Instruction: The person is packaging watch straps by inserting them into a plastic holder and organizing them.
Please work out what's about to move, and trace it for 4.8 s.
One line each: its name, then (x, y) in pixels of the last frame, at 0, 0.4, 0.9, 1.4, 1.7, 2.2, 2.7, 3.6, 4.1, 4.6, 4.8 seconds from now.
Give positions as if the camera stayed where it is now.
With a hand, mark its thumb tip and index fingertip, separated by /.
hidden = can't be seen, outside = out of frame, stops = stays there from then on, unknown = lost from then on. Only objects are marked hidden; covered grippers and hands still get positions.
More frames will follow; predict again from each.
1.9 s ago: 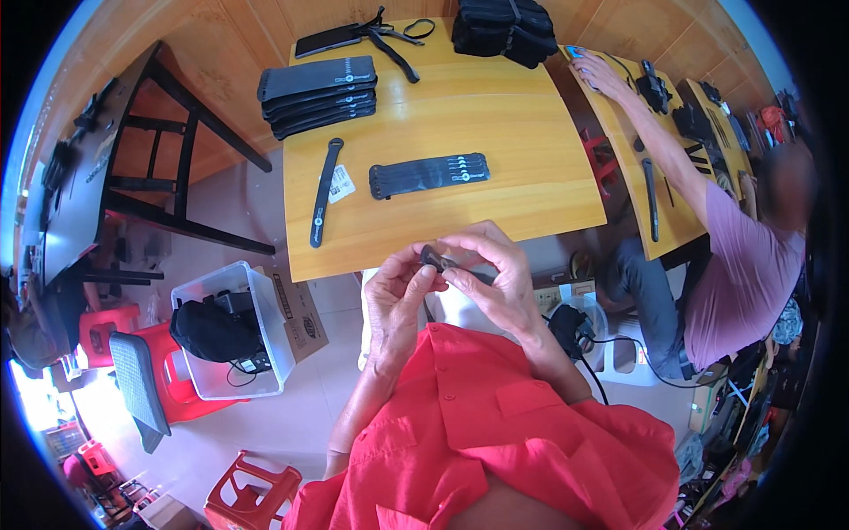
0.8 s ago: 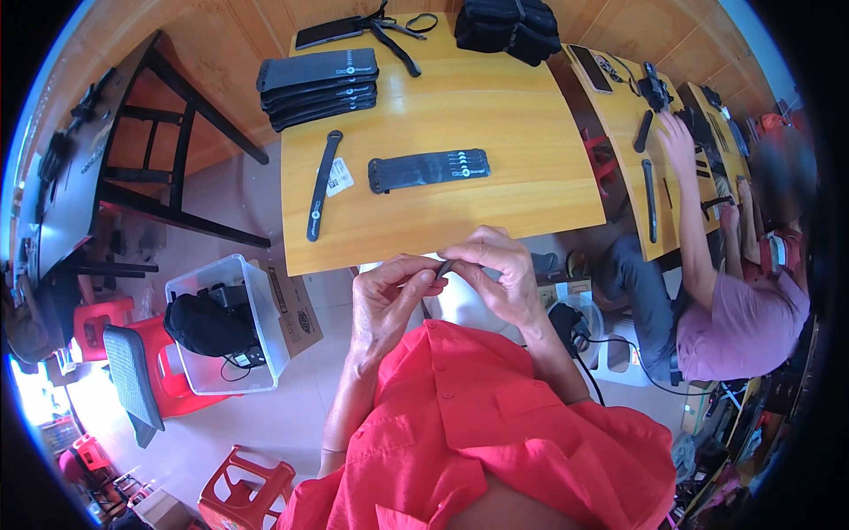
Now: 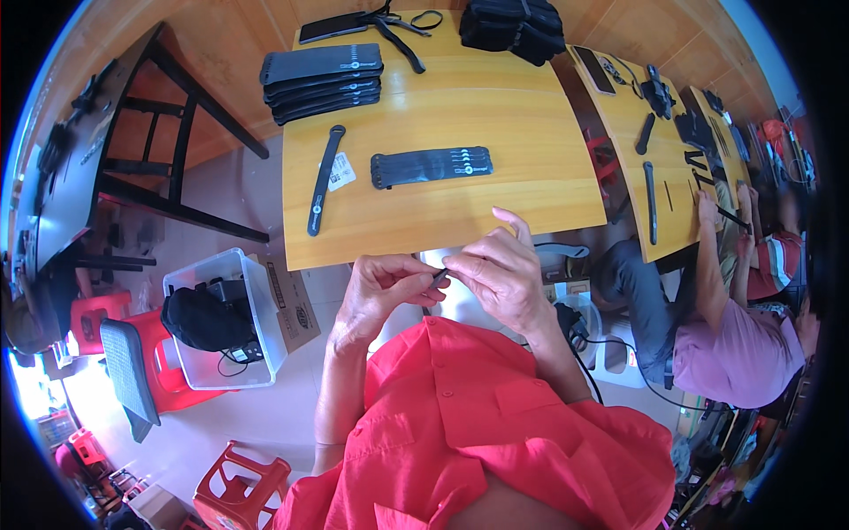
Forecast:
black hook-and-loop strap with white logo: (440, 274) (438, 271) (422, 242) (450, 267) (438, 254) (444, 256) (446, 261) (459, 247) (456, 246) stops
left hand: (426, 278)/(437, 271) (428, 278)/(435, 272) (339, 262)/(343, 260) (439, 274)/(448, 261) (432, 267)/(437, 252) (443, 274)/(447, 244) (436, 276)/(441, 260) (432, 277)/(436, 273) (435, 277)/(436, 273) (441, 283)/(442, 278) (440, 282)/(441, 278)
right hand: (455, 271)/(453, 262) (451, 268)/(448, 261) (482, 246)/(478, 238) (448, 278)/(441, 261) (456, 259)/(456, 239) (456, 255)/(454, 248) (457, 256)/(460, 249) (453, 271)/(454, 262) (453, 272)/(454, 263) (459, 280)/(460, 272) (459, 288)/(461, 278)

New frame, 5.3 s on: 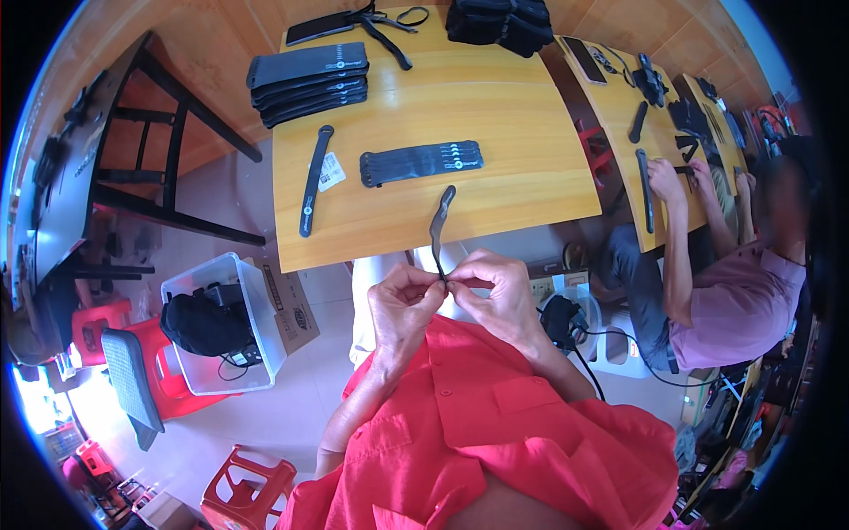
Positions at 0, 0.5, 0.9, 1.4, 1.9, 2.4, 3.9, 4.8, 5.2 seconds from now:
black hook-and-loop strap with white logo: (436, 232) (433, 230) (448, 233) (447, 230) (448, 231) (439, 226) (451, 256) (442, 270) (440, 277)
left hand: (438, 283)/(437, 281) (432, 281)/(430, 280) (429, 277)/(434, 274) (433, 278)/(435, 272) (435, 277)/(436, 273) (433, 272)/(434, 268) (439, 271)/(442, 290) (426, 264)/(434, 294) (432, 262)/(435, 290)
right hand: (455, 286)/(449, 277) (446, 282)/(452, 276) (451, 276)/(451, 270) (449, 281)/(448, 273) (450, 282)/(447, 276) (446, 274)/(450, 269) (454, 271)/(452, 278) (463, 252)/(456, 275) (446, 262)/(447, 285)

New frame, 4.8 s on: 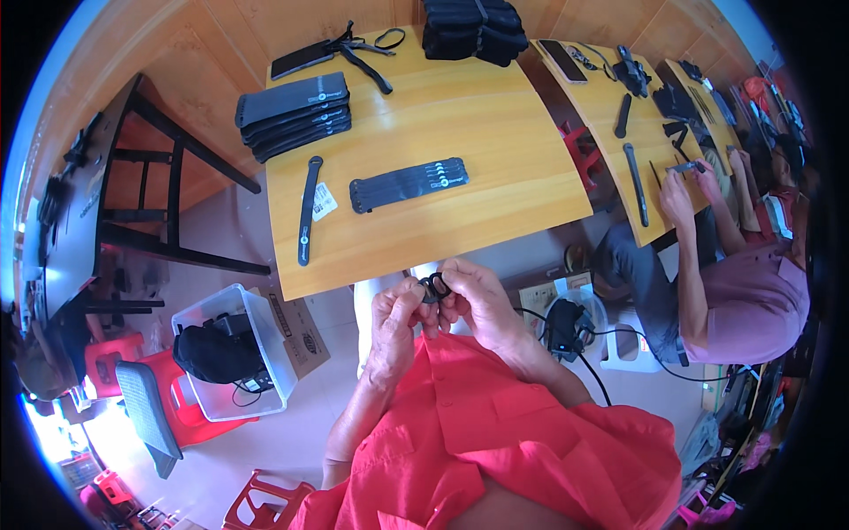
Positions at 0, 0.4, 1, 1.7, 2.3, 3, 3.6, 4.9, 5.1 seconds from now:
black hook-and-loop strap with white logo: (430, 289) (430, 296) (414, 300) (273, 304) (232, 314) (327, 302) (395, 251) (412, 201) (411, 199)
black hook-and-loop strap with white logo: (439, 282) (432, 293) (421, 298) (454, 245) (542, 115) (494, 120) stops
left hand: (414, 284)/(424, 312) (421, 281)/(427, 308) (402, 289)/(414, 317) (180, 325)/(185, 324) (184, 337)/(190, 329) (258, 295)/(283, 303) (334, 260)/(344, 268) (355, 214)/(354, 216) (353, 214)/(353, 214)
right hand: (449, 270)/(444, 292) (433, 280)/(437, 302) (422, 285)/(426, 314) (557, 206)/(554, 238) (570, 152)/(573, 146) (478, 171)/(482, 152) (458, 231)/(456, 239) (464, 186)/(465, 187) (465, 186)/(465, 188)

